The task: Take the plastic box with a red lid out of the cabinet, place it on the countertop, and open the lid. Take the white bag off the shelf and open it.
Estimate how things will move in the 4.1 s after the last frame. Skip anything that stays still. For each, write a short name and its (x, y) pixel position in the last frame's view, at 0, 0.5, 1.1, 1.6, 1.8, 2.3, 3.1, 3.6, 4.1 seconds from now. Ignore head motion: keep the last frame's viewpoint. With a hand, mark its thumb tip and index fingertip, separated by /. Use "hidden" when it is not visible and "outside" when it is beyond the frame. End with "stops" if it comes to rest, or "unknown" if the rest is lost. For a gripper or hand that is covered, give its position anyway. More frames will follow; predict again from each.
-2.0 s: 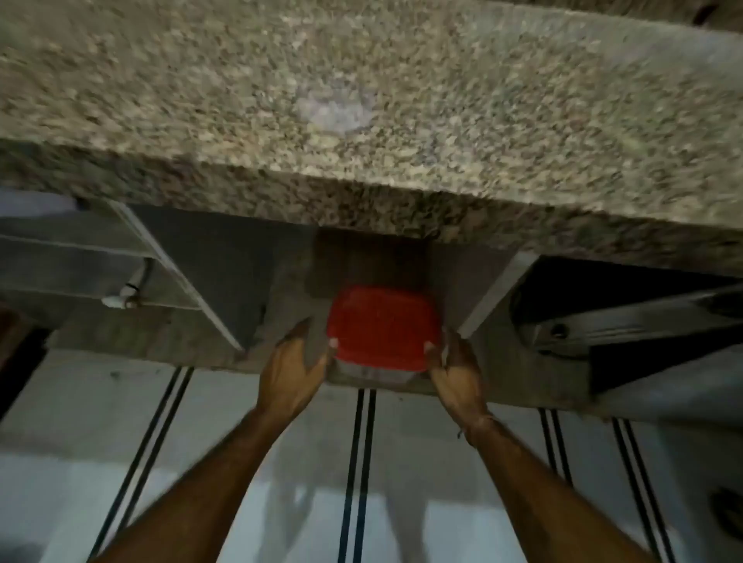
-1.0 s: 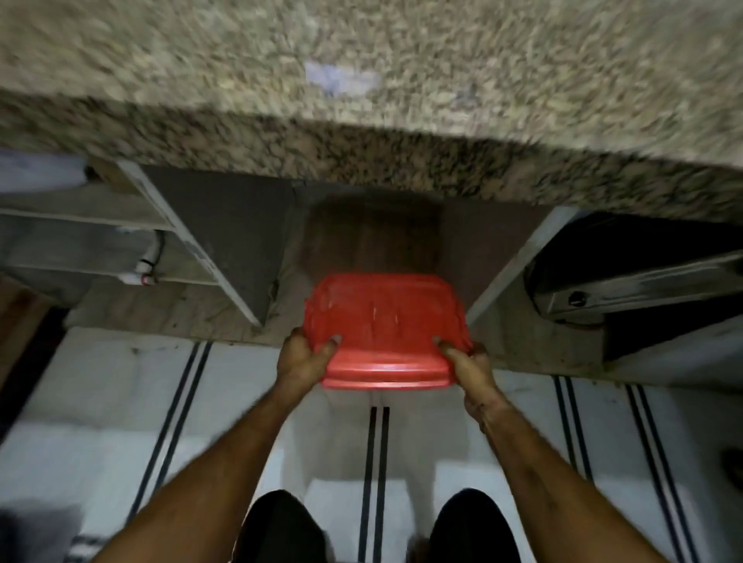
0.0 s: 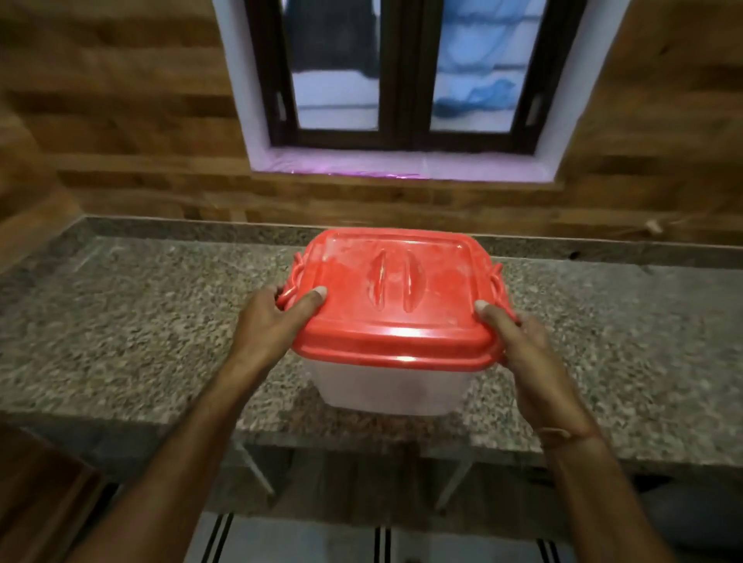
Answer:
clear plastic box: (392, 377) (389, 317) (363, 314) (377, 270) stops
red plastic lid: (396, 293) (380, 283) (379, 294) (381, 281) (398, 263) (532, 297) (477, 365) (500, 347) (500, 347)
left hand: (323, 287)/(308, 290) (322, 238)/(323, 281) (294, 240)/(301, 248) (313, 234)/(297, 228) (329, 216)/(320, 208) (467, 253)/(436, 233) (484, 269)/(453, 241) (377, 227)/(350, 201) (102, 160)/(65, 134)
right hand: (477, 302)/(477, 312) (456, 250)/(452, 280) (454, 254)/(438, 263) (416, 241)/(427, 235) (433, 226)/(449, 221) (584, 279)/(589, 279) (538, 342)/(561, 338) (438, 219)/(450, 206) (166, 147)/(176, 123)

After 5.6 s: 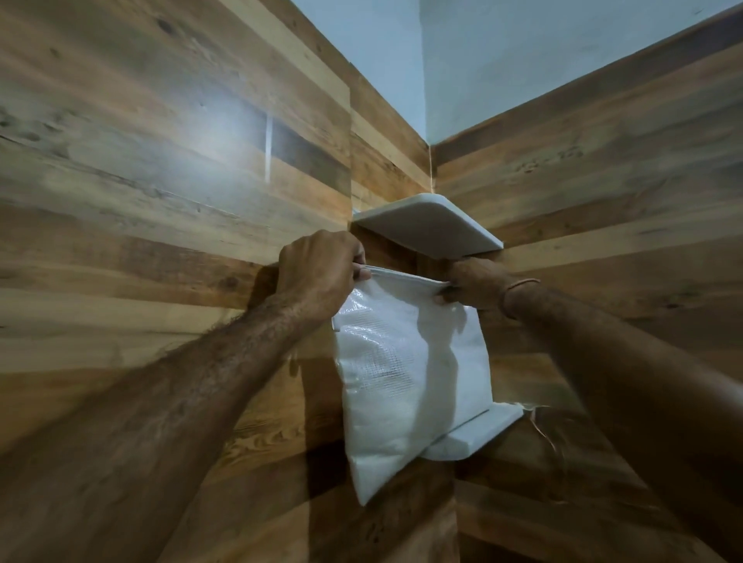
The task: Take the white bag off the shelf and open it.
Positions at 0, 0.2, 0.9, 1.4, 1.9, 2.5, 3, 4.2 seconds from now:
white plastic bag: (409, 369) (440, 354) hidden hidden hidden hidden hidden hidden
left hand: (369, 262)/(362, 260) (392, 246)/(384, 241) unknown
right hand: (437, 298)/(442, 286) (482, 280)/(477, 274) unknown

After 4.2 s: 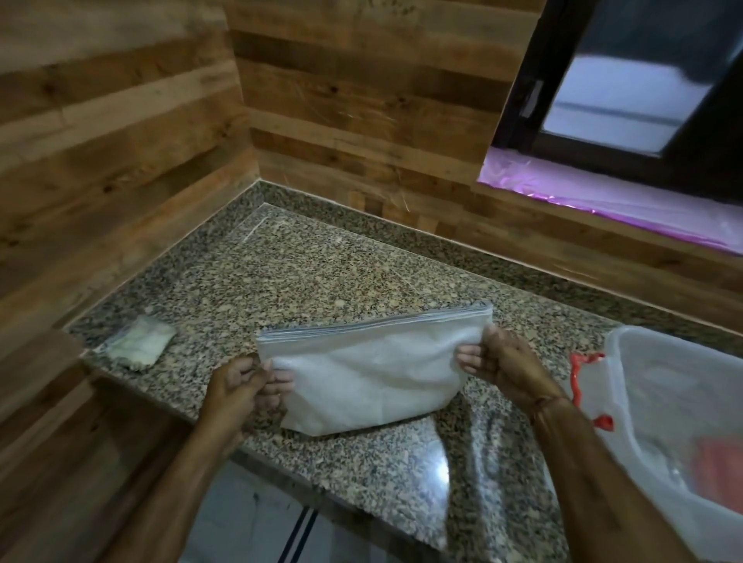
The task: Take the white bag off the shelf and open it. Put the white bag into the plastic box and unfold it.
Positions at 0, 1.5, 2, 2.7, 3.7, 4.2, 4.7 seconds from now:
white plastic bag: (371, 371) (363, 407) (541, 269) outside outside outside outside
left hand: (269, 360)/(282, 363) (314, 403)/(316, 404) (473, 245)/(462, 225) (698, 396)/(707, 371) (684, 388)/(689, 368) (728, 349)/(722, 309) outside
right hand: (489, 321)/(470, 339) (436, 383)/(435, 378) (667, 248)/(667, 243) outside outside outside outside

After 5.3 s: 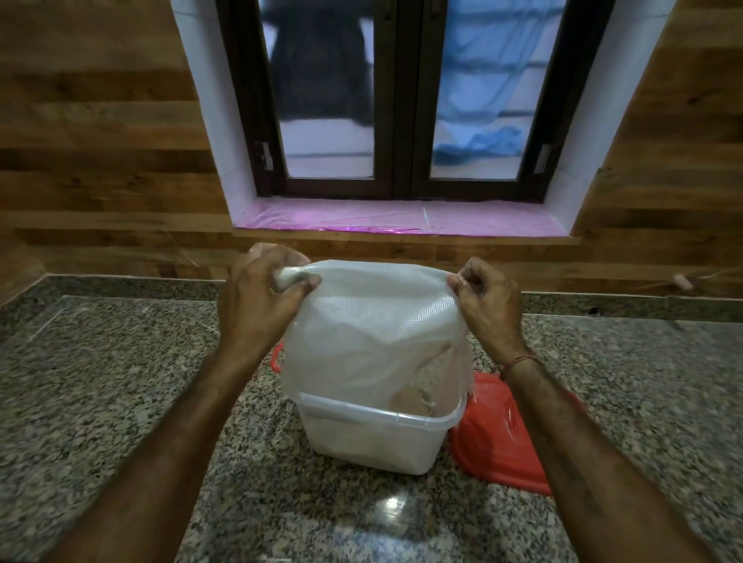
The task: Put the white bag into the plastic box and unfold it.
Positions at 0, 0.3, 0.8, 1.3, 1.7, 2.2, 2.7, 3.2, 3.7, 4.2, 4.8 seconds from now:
white plastic bag: (374, 329) (376, 344) (377, 336) (374, 331) (373, 321) (368, 324) (373, 337) (369, 331) (373, 326) (368, 320) (362, 301)
left hand: (316, 277)/(306, 261) (384, 291)/(373, 284) (354, 277)/(342, 288) (350, 277)/(348, 289) (339, 274)/(332, 287) (343, 274)/(335, 287) (373, 281)/(372, 283) (353, 267)/(344, 258) (327, 312)/(309, 296) (302, 311)/(301, 297) (292, 291)/(287, 283)
right hand: (450, 277)/(463, 288) (424, 272)/(431, 282) (443, 314)/(449, 318) (443, 253)/(438, 259) (456, 274)/(450, 272) (430, 320)/(441, 319) (411, 294)/(431, 251) (374, 270)/(382, 266) (379, 264)/(398, 267) (445, 308)/(450, 300) (443, 311)/(447, 292)

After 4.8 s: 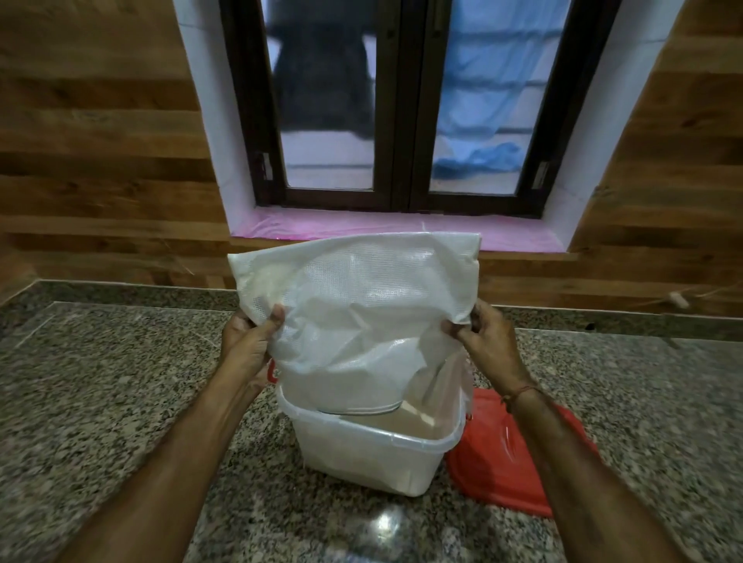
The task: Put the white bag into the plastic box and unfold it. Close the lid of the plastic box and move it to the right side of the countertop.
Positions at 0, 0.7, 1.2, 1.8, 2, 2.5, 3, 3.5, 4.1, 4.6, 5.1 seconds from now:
white plastic bag: (360, 316) (372, 306) (377, 319) (383, 313) (376, 326) (383, 329) (380, 303) (269, 284) (160, 416) (164, 426) (164, 426)
left hand: (289, 305)/(284, 296) (308, 327)/(292, 315) (313, 306)/(296, 290) (317, 316)/(299, 284) (320, 329)/(292, 305) (322, 349)/(305, 329) (305, 297)/(300, 304) (173, 291)/(184, 289) (80, 460)/(56, 454) (143, 370)/(120, 348) (402, 346)/(378, 299)
right hand: (441, 327)/(446, 307) (455, 317)/(454, 302) (441, 338)/(449, 329) (446, 328)/(459, 333) (446, 333)/(455, 340) (453, 336)/(460, 330) (461, 303)/(461, 312) (337, 253)/(338, 264) (233, 406)/(245, 391) (200, 354)/(223, 330) (452, 324)/(466, 307)

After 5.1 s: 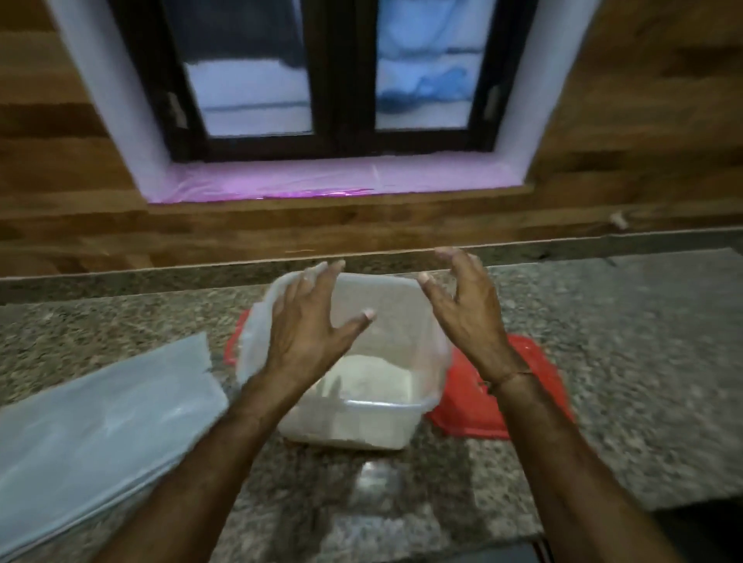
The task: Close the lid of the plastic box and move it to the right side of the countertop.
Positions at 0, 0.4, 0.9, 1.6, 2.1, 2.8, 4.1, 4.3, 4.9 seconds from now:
clear plastic box: (348, 366) (348, 366) (348, 366) (348, 366) (348, 366) (358, 411) (351, 299) (349, 295) (346, 290)
red plastic lid: (499, 389) (476, 384) (472, 382) (399, 293) (359, 329) (362, 328) (347, 241) (344, 239) (343, 234)
left hand: (373, 308)/(339, 260) (494, 332)/(443, 286) (488, 320)/(440, 279) (345, 271)/(327, 267) (285, 314)/(251, 314) (288, 320)/(244, 323) (299, 231)/(287, 244) (297, 229)/(286, 240) (105, 420)/(53, 422)
right hand: (423, 276)/(435, 256) (521, 378)/(549, 366) (535, 359)/(546, 356) (489, 286)/(493, 273) (429, 320)/(435, 315) (421, 318)/(441, 319) (394, 223)/(399, 246) (390, 222)/(393, 242) (251, 400)/(262, 381)

